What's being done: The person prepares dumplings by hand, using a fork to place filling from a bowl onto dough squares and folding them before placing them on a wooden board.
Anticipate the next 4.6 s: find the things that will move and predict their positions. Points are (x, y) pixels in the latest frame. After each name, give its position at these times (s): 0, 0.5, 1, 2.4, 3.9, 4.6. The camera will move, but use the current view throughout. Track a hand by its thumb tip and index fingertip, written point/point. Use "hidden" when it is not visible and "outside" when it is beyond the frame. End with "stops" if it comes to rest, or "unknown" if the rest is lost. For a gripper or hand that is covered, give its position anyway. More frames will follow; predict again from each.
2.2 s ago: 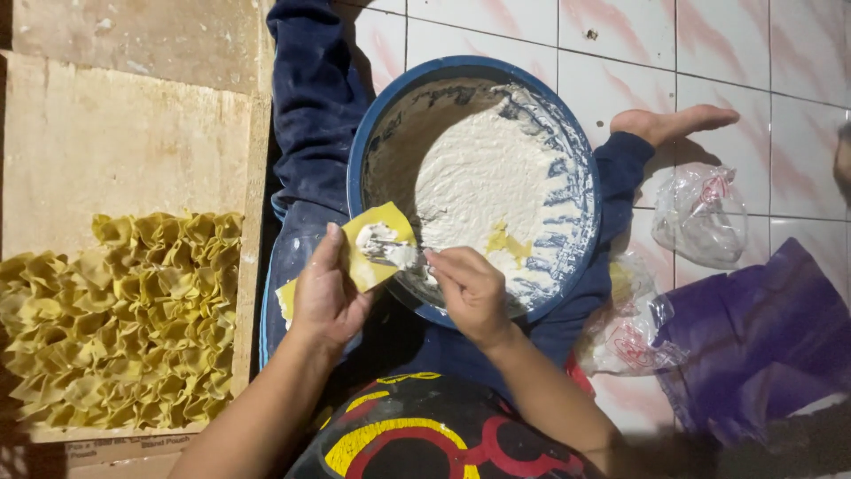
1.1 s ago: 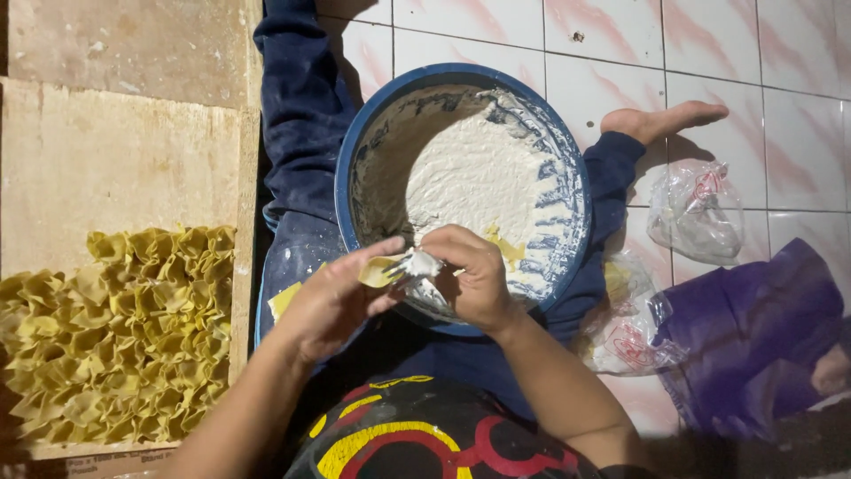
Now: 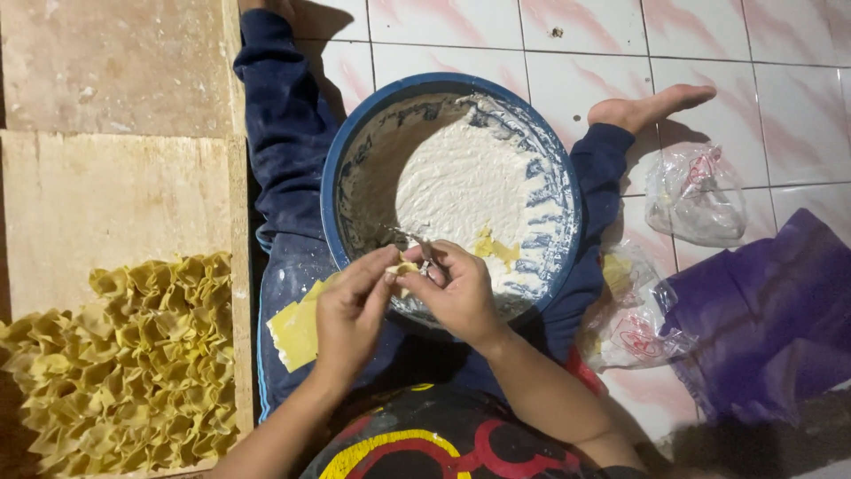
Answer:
metal fork: (425, 251) (417, 250) (444, 237) (401, 275) (397, 275) (388, 283)
yellow dough square: (406, 270) (357, 281) (81, 296) hidden hidden hidden
yellow dough square: hidden hidden (352, 308) (322, 324) (340, 297) (285, 292)
left hand: (394, 275)/(399, 251) (352, 282)/(341, 256) (96, 283)/(83, 293) (314, 335)/(319, 335) (328, 308)/(322, 314) (238, 308)/(247, 300)
right hand: (401, 279)/(405, 259) (417, 263)/(415, 250) (441, 256)/(441, 261) (401, 296)/(399, 299) (384, 291)/(380, 286) (371, 308)/(361, 288)

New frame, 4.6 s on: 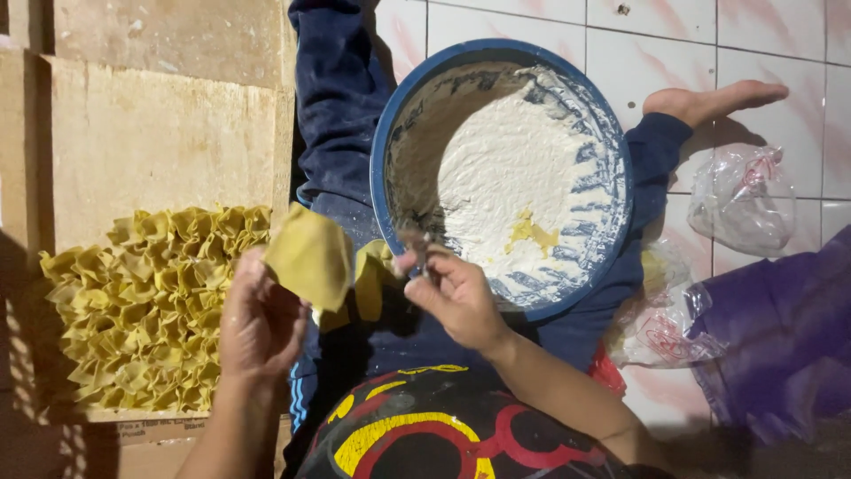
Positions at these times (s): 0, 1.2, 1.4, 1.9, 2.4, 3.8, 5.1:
metal fork: (422, 259) (426, 259) (429, 260) (477, 235) (410, 269) (487, 225) (406, 275)
yellow dough square: (310, 257) (381, 272) (384, 266) (319, 256) (333, 262) (323, 256) (366, 289)
yellow dough square: hidden hidden hidden (399, 252) (371, 269) (406, 244) hidden
left hand: (264, 268)/(272, 261) (376, 278)/(385, 280) (391, 288)/(392, 283) (280, 253)/(284, 254) (336, 269)/(343, 286) (273, 264)/(277, 262) (366, 301)/(371, 302)
right hand: (402, 284)/(393, 261) (398, 277)/(400, 272) (399, 276)/(405, 278) (452, 252)/(448, 255) (374, 289)/(376, 273) (459, 242)/(453, 244) (369, 306)/(380, 293)

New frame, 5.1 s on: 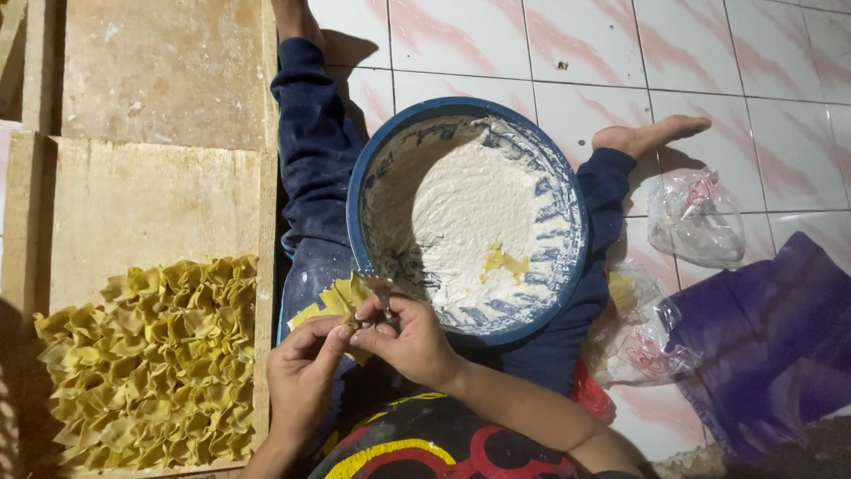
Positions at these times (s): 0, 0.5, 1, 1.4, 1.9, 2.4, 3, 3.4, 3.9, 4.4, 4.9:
metal fork: (384, 305) (406, 287) (434, 270) (444, 267) (431, 254) (427, 257) (403, 260) (392, 286) (388, 306) (379, 306) (373, 318)
yellow dough square: (350, 323) (343, 322) (251, 302) (281, 311) (293, 315) (302, 310) (312, 286) (353, 287) (350, 291) (346, 313) (360, 305)
left hand: (348, 331)/(353, 332) (313, 320)/(318, 347) (186, 301)/(224, 271) (255, 310)/(261, 291) (262, 310)/(274, 290) (270, 302)/(291, 285) (282, 271)/(303, 277) (314, 270)/(340, 265) (316, 263)/(350, 278) (336, 279)/(371, 269) (360, 301)/(365, 287)
right hand: (352, 336)/(361, 324) (384, 308)/(386, 309) (401, 298)/(405, 288) (457, 278)/(449, 270) (449, 269)/(447, 273) (437, 266)/(432, 268) (415, 276)/(409, 268) (406, 297)/(396, 287) (381, 299)/(379, 289) (365, 297)/(356, 289) (374, 302)/(358, 303)

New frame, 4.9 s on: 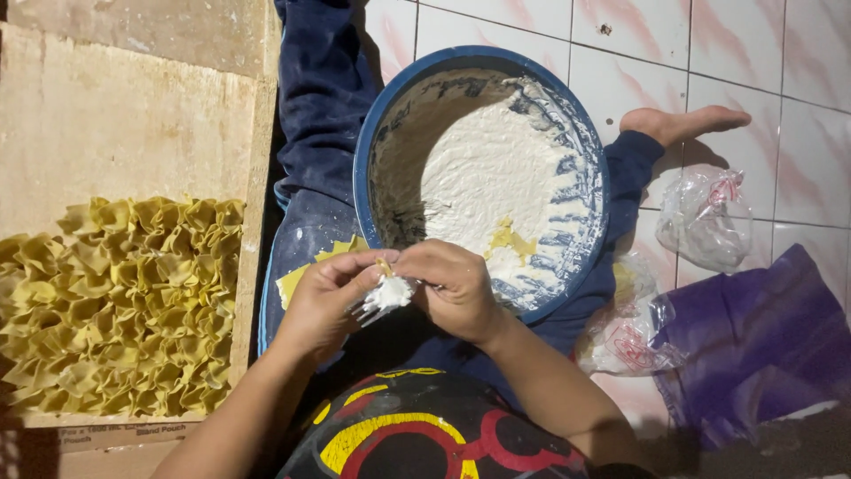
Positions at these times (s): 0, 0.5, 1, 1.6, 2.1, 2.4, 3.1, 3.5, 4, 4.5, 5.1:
metal fork: (399, 289) (438, 243) (429, 248) (390, 269) (461, 238) (464, 241) (461, 226) (436, 212) (448, 202) (463, 231) (462, 238)
yellow dough square: (384, 271) (399, 277) (403, 271) (371, 281) (56, 234) (69, 225) hidden hidden hidden hidden hidden
yellow dough square: hidden hidden hidden hidden (354, 289) (354, 289) (354, 289) (354, 286) (316, 244) (429, 225) (329, 218)
left hand: (383, 267)/(389, 251) (386, 266)/(392, 259) (396, 270)/(394, 257) (375, 289)/(373, 267) (70, 217)/(60, 219) (86, 226)/(73, 217) (362, 327)/(349, 301) (366, 326)/(353, 309) (305, 247)/(307, 221) (399, 205)/(423, 203) (303, 216)/(307, 214)
right hand: (400, 271)/(386, 271) (419, 261)/(412, 258) (396, 287)/(411, 256) (396, 278)/(389, 261) (457, 249)/(457, 240) (459, 251)/(456, 241) (477, 232)/(469, 239) (466, 241)/(446, 239) (458, 217)/(449, 215) (470, 242)/(466, 228) (477, 252)/(471, 251)

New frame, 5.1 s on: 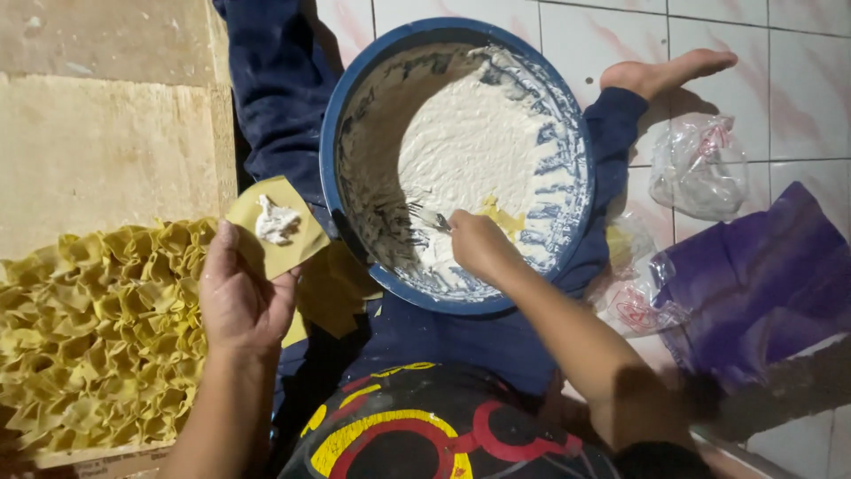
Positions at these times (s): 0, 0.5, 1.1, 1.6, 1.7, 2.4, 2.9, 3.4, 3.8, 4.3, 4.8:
metal fork: (440, 222) (415, 239) (419, 231) (432, 238) (427, 252) (407, 261) (386, 279) (439, 230) (399, 256) (422, 224) (436, 231)
yellow dough square: (277, 226) (271, 236) (346, 226) (337, 217) (365, 230) (365, 272) (374, 261) (399, 266) (373, 273) (153, 282) outside
left hand: (252, 227)/(258, 224) (235, 228)/(245, 237) (300, 217)/(339, 212) (299, 217)/(326, 205) (327, 218)/(364, 208) (352, 234)/(384, 221) (383, 262)/(389, 238) (395, 269)/(395, 248) (390, 271)/(389, 255) (193, 279)/(175, 267) (4, 271)/(1, 273)
right hand: (457, 235)/(451, 234) (438, 256)/(426, 249) (441, 250)/(434, 234) (447, 254)/(443, 246) (419, 263)/(429, 231) (382, 258)/(385, 251) (390, 259)/(379, 261) (422, 237)/(415, 255) (389, 259)/(387, 249) (421, 238)/(420, 228) (431, 239)/(430, 231)

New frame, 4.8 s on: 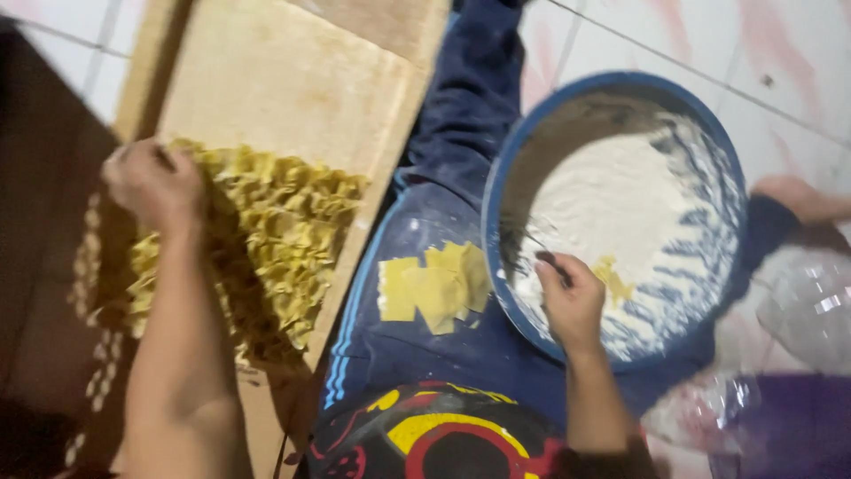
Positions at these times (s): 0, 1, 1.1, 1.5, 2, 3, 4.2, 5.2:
metal fork: (548, 258) (532, 246) (532, 243) (532, 243) (532, 245) (536, 233) (531, 235) (528, 234)
yellow dough square: (436, 295) (453, 289) (444, 287) (447, 282) (457, 287) (465, 275) stops
left hand: (167, 147)/(163, 149) (432, 288)/(425, 288) (422, 298)/(420, 296) (424, 271)/(414, 268) (425, 271)/(439, 251) (449, 255)/(460, 251) (452, 254)/(465, 243) (436, 248)/(455, 239)
right hand: (541, 264)/(541, 256) (532, 255)/(530, 246) (533, 254)/(532, 243) (535, 253)/(535, 241) (534, 255)/(531, 248) (544, 248)/(539, 242) (537, 248)/(532, 243) (532, 247)/(531, 265)

